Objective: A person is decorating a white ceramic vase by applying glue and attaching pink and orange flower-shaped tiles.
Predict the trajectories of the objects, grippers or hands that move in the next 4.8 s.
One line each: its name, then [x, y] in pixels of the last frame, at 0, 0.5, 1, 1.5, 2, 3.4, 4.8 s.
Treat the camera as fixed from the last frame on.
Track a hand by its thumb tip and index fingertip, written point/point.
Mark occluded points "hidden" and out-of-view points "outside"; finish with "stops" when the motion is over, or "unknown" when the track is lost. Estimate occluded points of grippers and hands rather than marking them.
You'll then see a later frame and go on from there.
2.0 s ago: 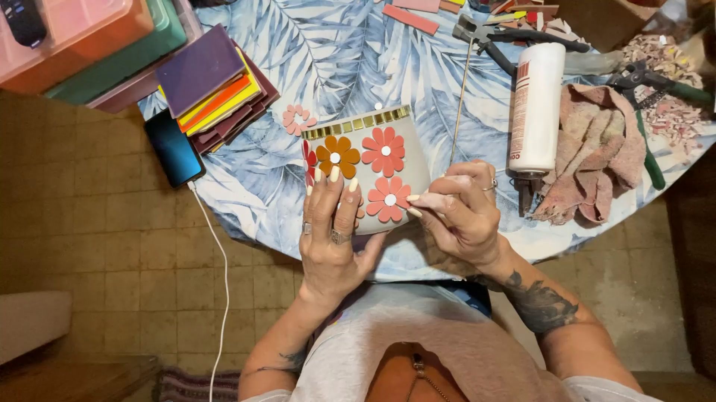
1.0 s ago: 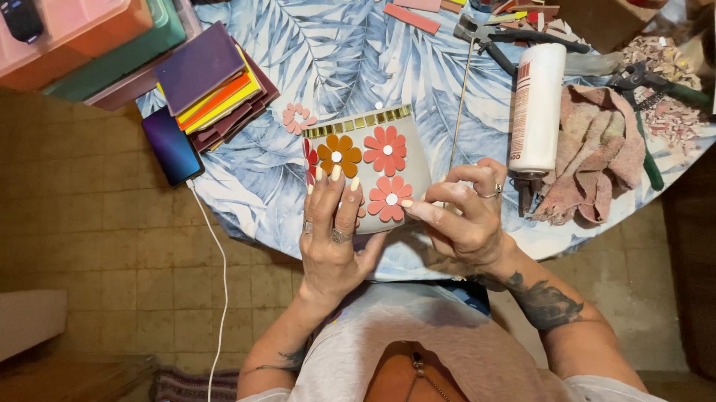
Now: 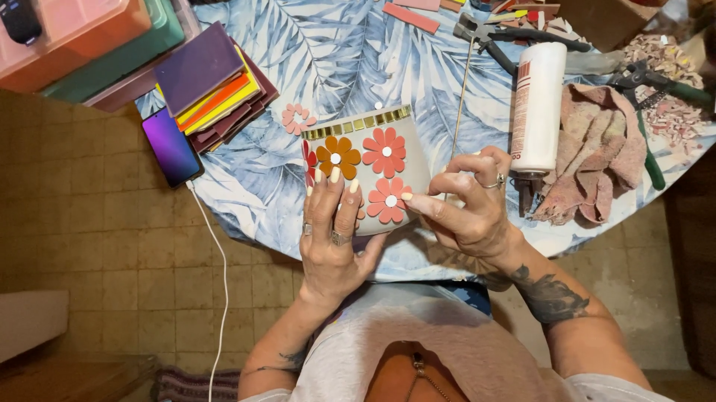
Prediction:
white ceramic vase with flower tiles: [367, 170] [367, 169] [365, 171] [354, 173] stops
left hand: [387, 222]/[359, 187] [388, 221]/[357, 186] [387, 222]/[356, 189] [381, 220]/[351, 190] [377, 222]/[352, 193] [381, 223]/[369, 203] [382, 224]/[370, 204]
right hand: [418, 207]/[409, 202] [416, 206]/[408, 201] [416, 231]/[395, 225] [404, 219]/[383, 221] [389, 217]/[383, 221] [390, 206]/[386, 210] [390, 209]/[388, 208]

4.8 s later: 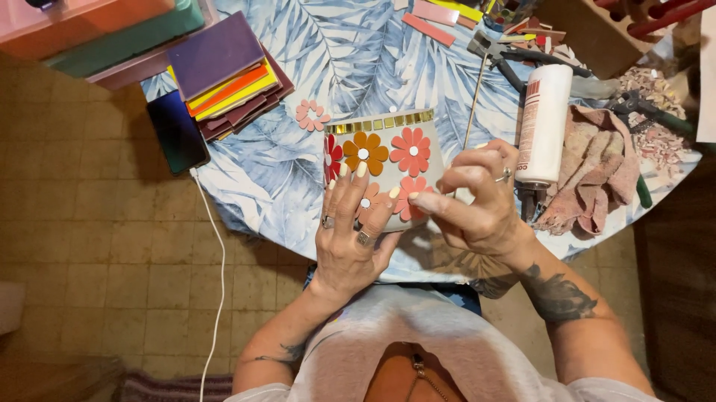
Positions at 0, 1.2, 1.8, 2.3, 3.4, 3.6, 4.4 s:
white ceramic vase with flower tiles: [383, 169] [391, 165] [398, 166] [396, 167] [395, 167] [395, 166] [384, 173]
left hand: [404, 220]/[400, 198] [408, 220]/[383, 191] [406, 223]/[384, 193] [406, 223]/[382, 194] [409, 220]/[385, 191] [406, 220]/[383, 192] [392, 231]/[292, 203]
right hand: [426, 201]/[419, 202] [443, 195]/[436, 194] [451, 207]/[443, 200] [454, 216]/[441, 211] [453, 223]/[430, 217] [513, 212]/[487, 170] [431, 81]/[427, 132]

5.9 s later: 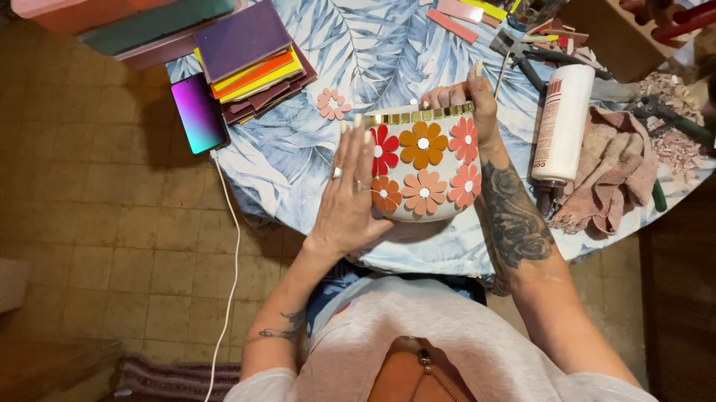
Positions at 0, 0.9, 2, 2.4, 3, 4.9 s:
white ceramic vase with flower tiles: [420, 163] [438, 164] [421, 154] [412, 161] [407, 164] [432, 93]
left hand: [397, 211]/[366, 143] [364, 228]/[272, 156] [411, 211]/[332, 158] [412, 216]/[365, 157] [399, 213]/[334, 154] unknown
right hand: [472, 70]/[469, 118] [490, 68]/[476, 121] [477, 72]/[470, 118] [463, 69]/[458, 112] [469, 79]/[446, 129] outside/[491, 44]

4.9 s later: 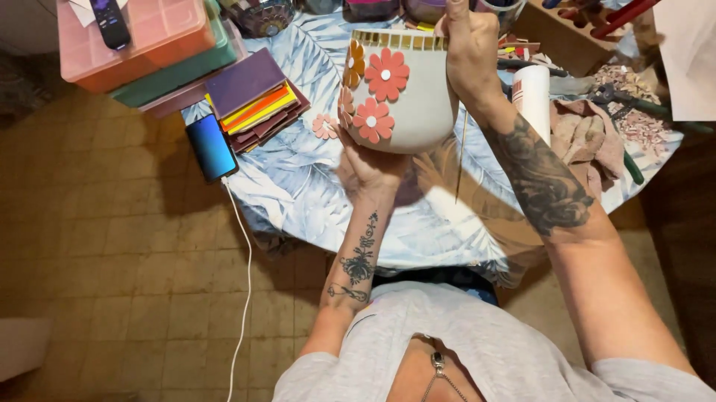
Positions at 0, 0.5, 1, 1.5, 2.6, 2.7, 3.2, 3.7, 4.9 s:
white ceramic vase with flower tiles: [398, 93] [408, 99] [419, 111] hidden hidden hidden hidden hidden [361, 154]
bunch of loose pink petal tiles: [324, 126] [324, 126] [324, 126] hidden [311, 119] hidden hidden hidden hidden
right hand: outside/[440, 48] [414, 9]/[432, 42] [398, 91]/[400, 79] [442, 61]/[432, 59] [312, 103]/[313, 102] [298, 115]/[310, 101] [316, 108]/[317, 104] [418, 114]/[427, 109] [372, 88]/[392, 126]

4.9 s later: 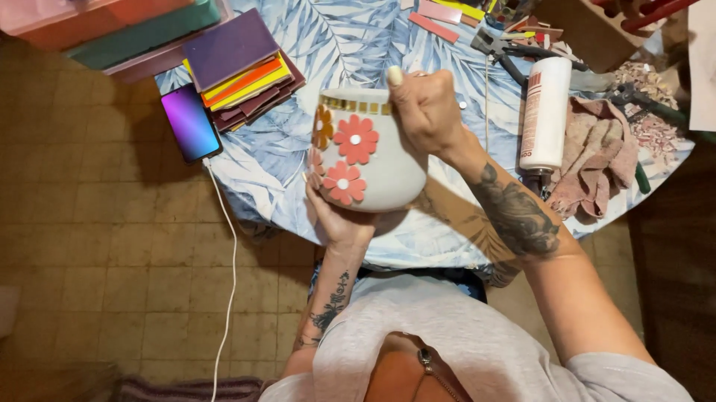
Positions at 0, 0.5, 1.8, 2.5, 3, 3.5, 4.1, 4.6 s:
white ceramic vase with flower tiles: [369, 151] [386, 145] [377, 149] [370, 150] [365, 146] [351, 145] stops
white glue bottle: [545, 121] [545, 121] [545, 121] [545, 121] [545, 116] [597, 27] [533, 13] [518, 58]
left hand: [309, 181]/[327, 149] [335, 196]/[329, 168] [348, 241]/[290, 182] [382, 206]/[347, 131] [372, 199]/[334, 122] [356, 204]/[312, 117] stops
right hand: [393, 79]/[409, 123] [452, 63]/[426, 105] [411, 75]/[409, 111] [370, 83]/[395, 117] [519, 124]/[574, 110] [588, 46]/outside [474, 91]/outside [454, 126]/[482, 43]

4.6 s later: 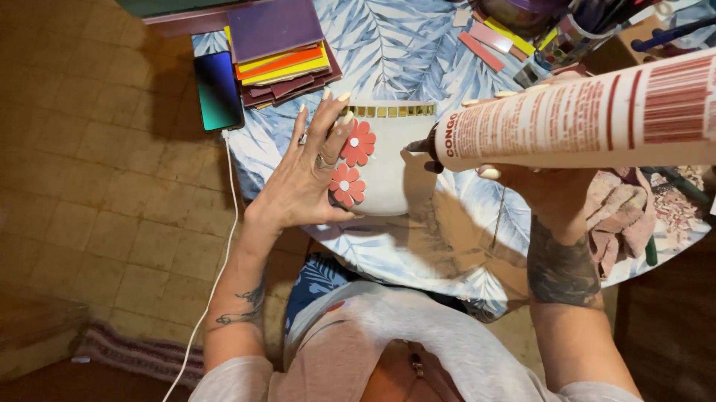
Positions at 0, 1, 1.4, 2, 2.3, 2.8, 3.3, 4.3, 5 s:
white ceramic vase with flower tiles: [383, 157] [381, 158] [383, 159] [388, 153] [396, 150] [395, 149] [384, 153] [376, 154] [385, 153]
white glue bottle: [576, 118] [552, 125] [551, 126] [543, 92] [577, 132] [551, 123] stops
small round white tile: [497, 137] [497, 137] [497, 137] [497, 137] [497, 137] [496, 132] [439, 141] [397, 137] [405, 141]
left hand: [366, 219]/[349, 124] [356, 215]/[347, 126] [357, 215]/[348, 127] [371, 213]/[358, 122] [378, 212]/[365, 120] [375, 211]/[364, 118] [369, 214]/[355, 123] [364, 215]/[346, 125] [367, 213]/[353, 123]
right hand: [491, 168]/[544, 94] [578, 147]/[492, 103] [491, 165]/[517, 92] [554, 92]/[521, 80] [555, 156]/[568, 138] [502, 131]/[500, 134] [445, 141]/[445, 138] [407, 175]/[399, 140] [503, 116]/[531, 65]

